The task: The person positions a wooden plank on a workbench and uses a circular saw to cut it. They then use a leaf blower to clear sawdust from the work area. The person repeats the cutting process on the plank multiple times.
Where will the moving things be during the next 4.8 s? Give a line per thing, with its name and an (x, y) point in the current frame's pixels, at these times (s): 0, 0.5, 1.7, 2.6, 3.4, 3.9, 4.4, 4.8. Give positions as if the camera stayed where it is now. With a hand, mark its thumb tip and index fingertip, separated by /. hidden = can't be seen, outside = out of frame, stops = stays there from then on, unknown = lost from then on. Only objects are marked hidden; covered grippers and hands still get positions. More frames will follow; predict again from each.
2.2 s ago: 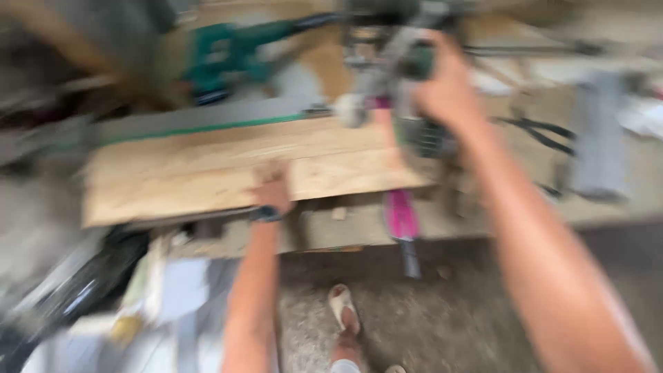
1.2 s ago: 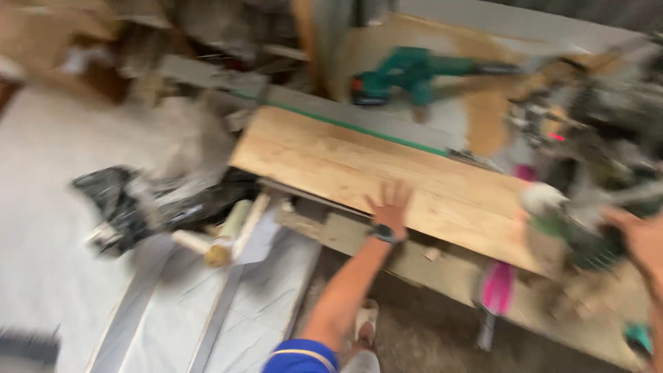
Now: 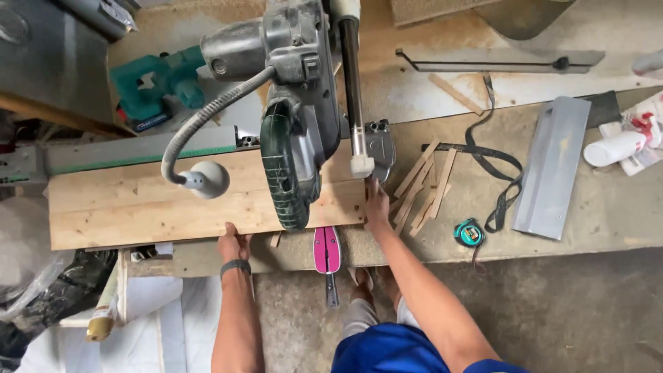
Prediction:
light wooden plank: (209, 199) (305, 223) (521, 179) (518, 168) (517, 162) (533, 155) (506, 164) (474, 167)
left hand: (230, 220)/(234, 221) (254, 250)/(253, 248) (427, 207)/(431, 211) (442, 196)/(449, 198) (373, 211)/(375, 213) (346, 192)/(338, 199) (347, 215)/(329, 216) (342, 215)/(317, 198)
right hand: (374, 176)/(367, 185) (479, 234)/(479, 227) outside outside (621, 159)/(660, 136) (458, 196)/(440, 170) (450, 199)/(430, 169) (448, 203)/(428, 165)

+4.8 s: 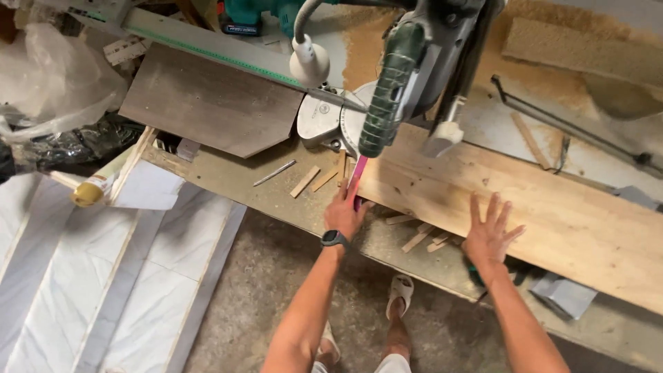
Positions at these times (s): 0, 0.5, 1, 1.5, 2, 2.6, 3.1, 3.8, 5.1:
light wooden plank: (523, 216) (523, 210) (534, 217) (544, 212) (549, 218) (538, 215) (538, 214) (525, 211) (533, 215)
right hand: (474, 243)/(473, 197) (466, 238)/(463, 195) (470, 234)/(465, 194) (470, 235)/(464, 194) (472, 231)/(463, 196) (442, 225)/(458, 186) (441, 232)/(454, 182) (439, 231)/(433, 186) (435, 232)/(434, 188)

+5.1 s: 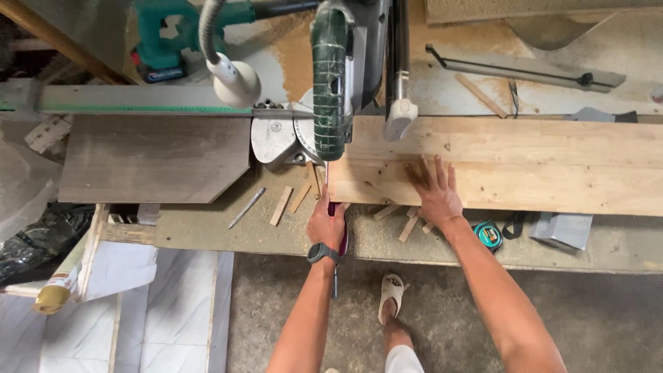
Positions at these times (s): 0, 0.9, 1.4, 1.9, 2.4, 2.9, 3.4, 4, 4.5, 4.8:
sliding miter saw with green handle: (347, 36) (341, 43) (343, 101) (338, 149) (332, 163) (332, 157) (332, 166) (332, 154) (333, 126) (331, 107)
left hand: (343, 206)/(324, 187) (355, 65)/(334, 10) (352, 193)/(341, 134) (340, 258)/(328, 208) (337, 279)/(321, 243) (337, 272)/(323, 242) (335, 274)/(321, 251) (336, 254)/(321, 233) (335, 226)/(322, 202) (335, 206)/(323, 181)
right hand: (423, 211)/(406, 169) (419, 202)/(418, 166) (413, 210)/(418, 167) (409, 212)/(417, 167) (411, 215)/(419, 167) (412, 212)/(418, 168) (418, 208)/(419, 167) stops

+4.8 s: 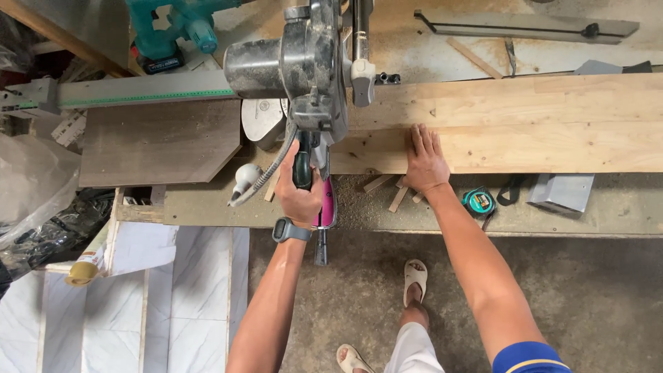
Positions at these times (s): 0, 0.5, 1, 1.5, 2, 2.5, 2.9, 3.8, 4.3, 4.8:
light wooden plank: (502, 126) (502, 125) (499, 122) (508, 122) (517, 122) (476, 121) (462, 125) (498, 120) (492, 111) (487, 126)
sliding miter saw with green handle: (311, 75) (311, 54) (313, 37) (311, 17) outside outside outside stops
thin wooden offcut strip: hidden hidden hidden hidden (318, 126) hidden hidden (299, 165) (269, 57) (269, 57)
left hand: (313, 168)/(295, 142) (314, 148)/(296, 117) (313, 130)/(293, 95) (302, 107)/(282, 54) (290, 59)/outside (297, 38)/outside (310, 253)/(309, 255) (279, 194)/(285, 192) (257, 112)/(266, 117) (322, 178)/(321, 165)
right hand: (407, 173)/(406, 130) (408, 171)/(406, 132) (410, 173)/(405, 132) (410, 173)/(405, 135) (408, 183)/(406, 131) (410, 175)/(411, 133) (405, 180)/(420, 141) (416, 175)/(409, 130) (411, 173)/(406, 129) (423, 160)/(420, 169)

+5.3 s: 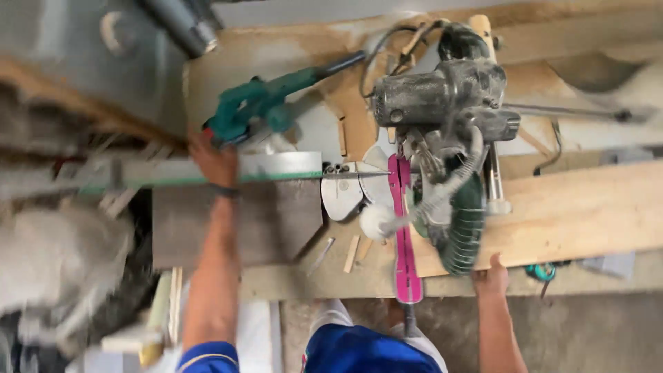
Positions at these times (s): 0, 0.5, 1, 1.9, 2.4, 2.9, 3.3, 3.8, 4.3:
light wooden plank: (559, 218) (580, 212) (561, 212) (564, 220) (564, 220) (564, 220) (564, 220) (564, 220) (553, 217)
teal cordless leaf blower: (264, 102) (263, 88) (151, 186) (182, 323) (263, 317) (287, 313) (256, 318) (115, 314) (243, 95)
left hand: (232, 147)/(199, 129) (239, 89)/(233, 80) (99, 222)/(77, 198) (135, 356)/(129, 335) (230, 346)/(230, 327) (259, 341)/(259, 323) (214, 359)/(211, 339) (77, 363)/(45, 345) (218, 105)/(211, 90)
right hand: (495, 252)/(492, 260) (439, 256)/(439, 254) (443, 251)/(436, 260) (397, 323)/(412, 309) (395, 320)/(411, 305) (394, 320)/(412, 305) (397, 324)/(414, 308) (429, 287)/(424, 288) (432, 277)/(449, 260)

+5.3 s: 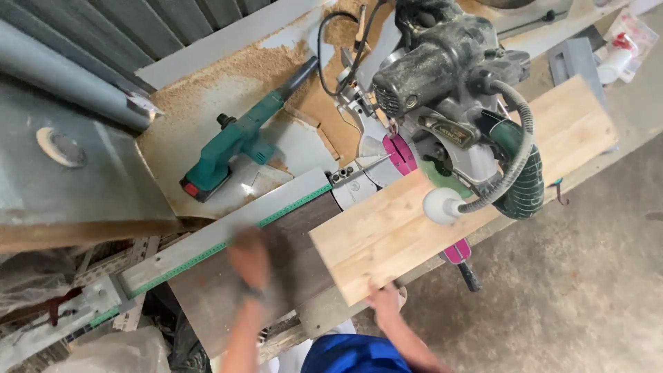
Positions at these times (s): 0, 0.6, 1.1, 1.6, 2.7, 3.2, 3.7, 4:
light wooden plank: (461, 192) (405, 260) (376, 257) (325, 251) (321, 267) (320, 267) (336, 242) (313, 263)
left hand: (255, 231)/(244, 227) (273, 335)/(277, 337) (220, 349)/(219, 360) (211, 350)/(192, 334) (174, 351)/(180, 353) (171, 350)/(178, 352) (178, 347)/(184, 356) (188, 350)/(168, 367)
right hand: (370, 279)/(371, 273) (443, 277)/(420, 274) (487, 225)/(487, 214) (467, 232)/(465, 201) unknown

